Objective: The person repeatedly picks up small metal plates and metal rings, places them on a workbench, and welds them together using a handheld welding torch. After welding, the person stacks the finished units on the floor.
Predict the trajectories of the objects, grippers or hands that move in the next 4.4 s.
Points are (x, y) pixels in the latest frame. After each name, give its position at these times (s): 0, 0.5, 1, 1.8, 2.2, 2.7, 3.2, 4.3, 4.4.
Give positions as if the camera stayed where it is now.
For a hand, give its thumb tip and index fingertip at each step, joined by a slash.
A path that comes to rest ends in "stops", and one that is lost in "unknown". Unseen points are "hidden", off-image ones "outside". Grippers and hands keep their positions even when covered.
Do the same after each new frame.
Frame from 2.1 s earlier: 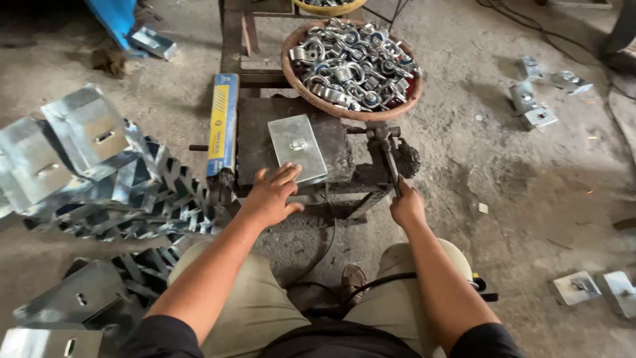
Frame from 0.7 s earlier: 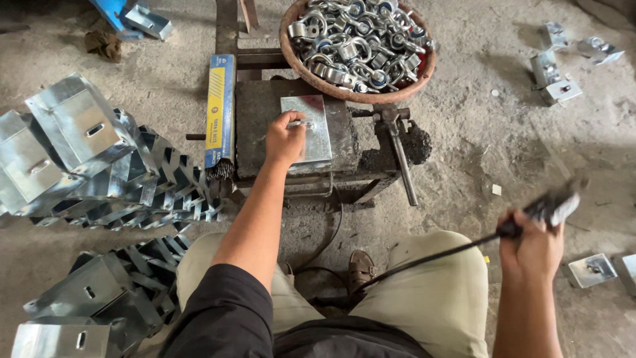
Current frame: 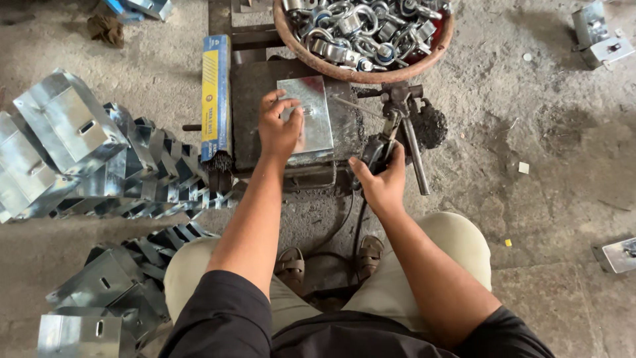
galvanized metal tray plate with fitted ring: (307, 115) (308, 115) (309, 116) (308, 117) (307, 117) (306, 116) (306, 116) (302, 148) (298, 143)
black welding electrode holder with cable: (380, 149) (366, 156) (360, 157) (358, 159) (358, 158) (356, 158) (395, 136) (405, 142) (407, 143)
left hand: (300, 107)/(298, 101) (299, 109)/(299, 104) (297, 108)/(297, 104) (296, 107)/(293, 101) (288, 101)/(279, 88) (280, 100)/(272, 89) (283, 116)/(258, 106) (263, 184)/(320, 182) (262, 179)/(319, 176)
right hand: (354, 160)/(377, 148) (340, 167)/(364, 148) (337, 169)/(357, 150) (335, 171)/(360, 150) (334, 172)/(359, 149) (335, 171)/(358, 151) (367, 143)/(384, 140) (388, 139)/(401, 134) (388, 140)/(400, 135)

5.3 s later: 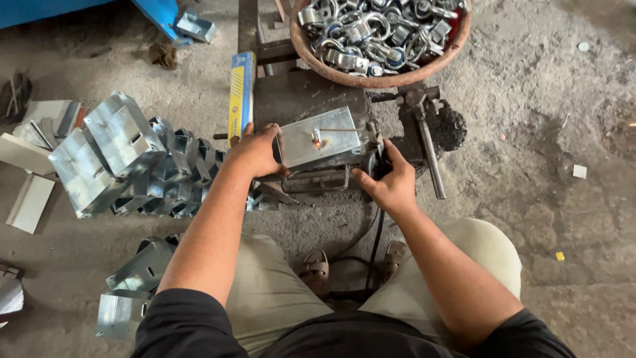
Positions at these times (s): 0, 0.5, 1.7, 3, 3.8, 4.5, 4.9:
black welding electrode holder with cable: (376, 156) (367, 160) (373, 159) (321, 188) (293, 185) stops
left hand: (286, 179)/(275, 125) (286, 179)/(277, 128) (289, 181)/(277, 127) (351, 251)/(352, 232) (359, 253)/(361, 231) (359, 253)/(362, 225) (361, 252)/(367, 222)
right hand: (356, 171)/(381, 141) (350, 178)/(360, 153) (356, 175)/(369, 152) (318, 200)/(328, 170) (293, 198)/(292, 171) stops

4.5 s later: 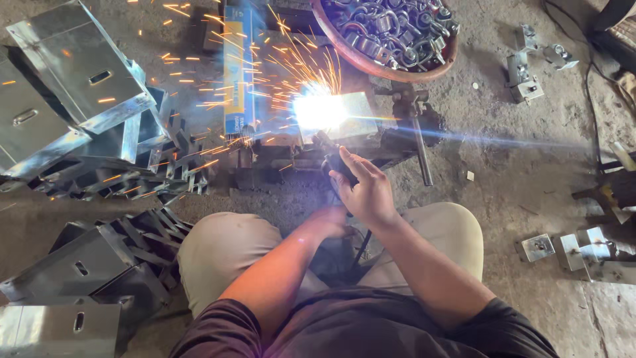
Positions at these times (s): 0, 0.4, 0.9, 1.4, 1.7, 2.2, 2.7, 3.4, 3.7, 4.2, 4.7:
galvanized metal tray plate with fitted ring: (335, 118) (335, 118) (335, 118) (335, 118) (335, 118) (335, 118) (335, 118) (335, 118) (335, 118) (333, 125) (399, 175)
black welding electrode holder with cable: (336, 162) (335, 160) (335, 160) (486, 209) (504, 230) (342, 180) (332, 163) (330, 157) (413, 175) (480, 268) (478, 258)
left hand: (354, 236)/(352, 211) (359, 235)/(358, 208) (355, 233)/(347, 215) (328, 146)/(313, 129) (365, 182)/(355, 176) (342, 240)/(337, 229) (343, 239)/(348, 233) (347, 240)/(347, 229) (349, 192)/(343, 180) (306, 153)/(306, 102) (403, 190)/(434, 158)
right hand: (333, 176)/(342, 148) (334, 176)/(342, 148) (340, 171)/(351, 146) (515, 192)/(487, 191) (535, 222)/(512, 216) (356, 190)/(355, 168) (339, 178)/(338, 155) (342, 176)/(344, 151) (430, 171)/(428, 148) (495, 262)/(477, 266) (489, 280)/(474, 290)

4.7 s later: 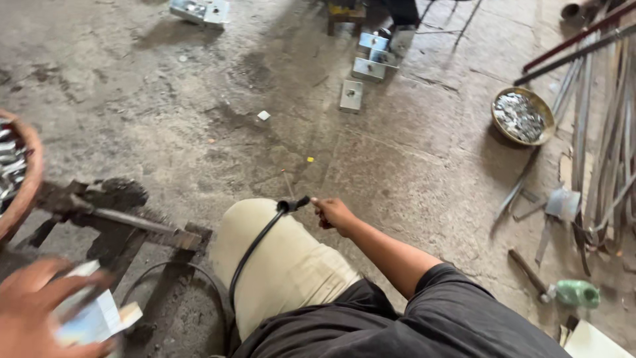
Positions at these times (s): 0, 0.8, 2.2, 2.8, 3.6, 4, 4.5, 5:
galvanized metal tray plate with fitted ring: (87, 310) (407, 75) hidden hidden hidden hidden hidden hidden
metal-handled hammer: (119, 217) (119, 217) (119, 217) (119, 217) (119, 217) (119, 217) (119, 217) (93, 211)
galvanized slotted metal tray plate: hidden hidden outside outside outside outside stops
shiny metal ring with roller: hidden hidden hidden hidden outside outside (55, 335) (21, 351)
left hand: (123, 298)/(100, 251) (110, 331)/(77, 337) outside (8, 285)/(7, 306) outside outside (9, 327)/(29, 323) outside
right hand: (313, 196)/(316, 213) (257, 174)/(263, 185) (85, 285)/(103, 285) (103, 302)/(117, 297) (94, 302)/(99, 304) (69, 262)/(74, 217) (98, 337)/(99, 333) (119, 245)/(100, 214)

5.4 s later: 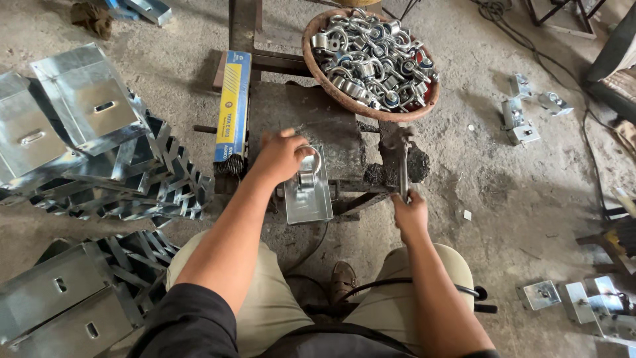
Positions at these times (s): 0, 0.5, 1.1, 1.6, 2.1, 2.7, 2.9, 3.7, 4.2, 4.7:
metal-handled hammer: (402, 167) (382, 185) (384, 192) (386, 197) (494, 274) (397, 181) (402, 165) (405, 171) stops
black welding electrode holder with cable: (483, 302) (483, 302) (483, 302) (483, 302) (483, 302) (483, 302) (483, 302) (483, 302) (489, 268) (401, 181)
galvanized slotted metal tray plate: (307, 186) (307, 188) (309, 190) (312, 192) (316, 185) (322, 193) (323, 141) stops
shiny metal ring with roller: (307, 169) (307, 170) (308, 172) (309, 181) (310, 175) (319, 177) hidden hidden hidden hidden
left hand: (312, 149)/(309, 145) (307, 153)/(309, 152) (306, 153)/(306, 148) (312, 166)/(309, 153) (302, 157)/(297, 149) (312, 158)/(308, 154) (329, 170)/(322, 169) (320, 133)/(320, 127) stops
right hand: (393, 191)/(400, 191) (385, 232)/(388, 224) unknown

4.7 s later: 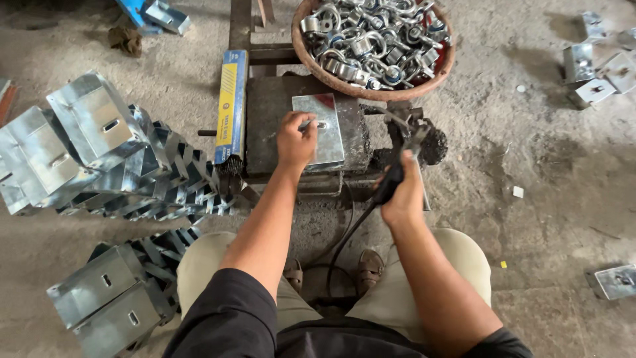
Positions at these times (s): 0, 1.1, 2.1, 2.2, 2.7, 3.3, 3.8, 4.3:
black welding electrode holder with cable: (399, 167) (363, 162) (361, 163) (361, 163) (372, 161) (377, 162) (434, 146) (420, 170)
galvanized slotted metal tray plate: (319, 129) (319, 130) (319, 130) (319, 130) (321, 132) (331, 131) (340, 131) (312, 132)
left hand: (315, 120)/(313, 114) (314, 123)/(315, 118) (308, 126)/(310, 115) (306, 128)/(311, 115) (318, 122)/(317, 118) (317, 118)/(318, 114) (357, 160)/(308, 143) (303, 161)/(285, 153)
right hand: (411, 153)/(401, 155) (343, 173)/(370, 151) (342, 175)/(363, 153) (342, 175)/(365, 153) (352, 170)/(374, 151) (357, 173)/(373, 151) (395, 159)/(430, 132) (399, 180)/(423, 160)

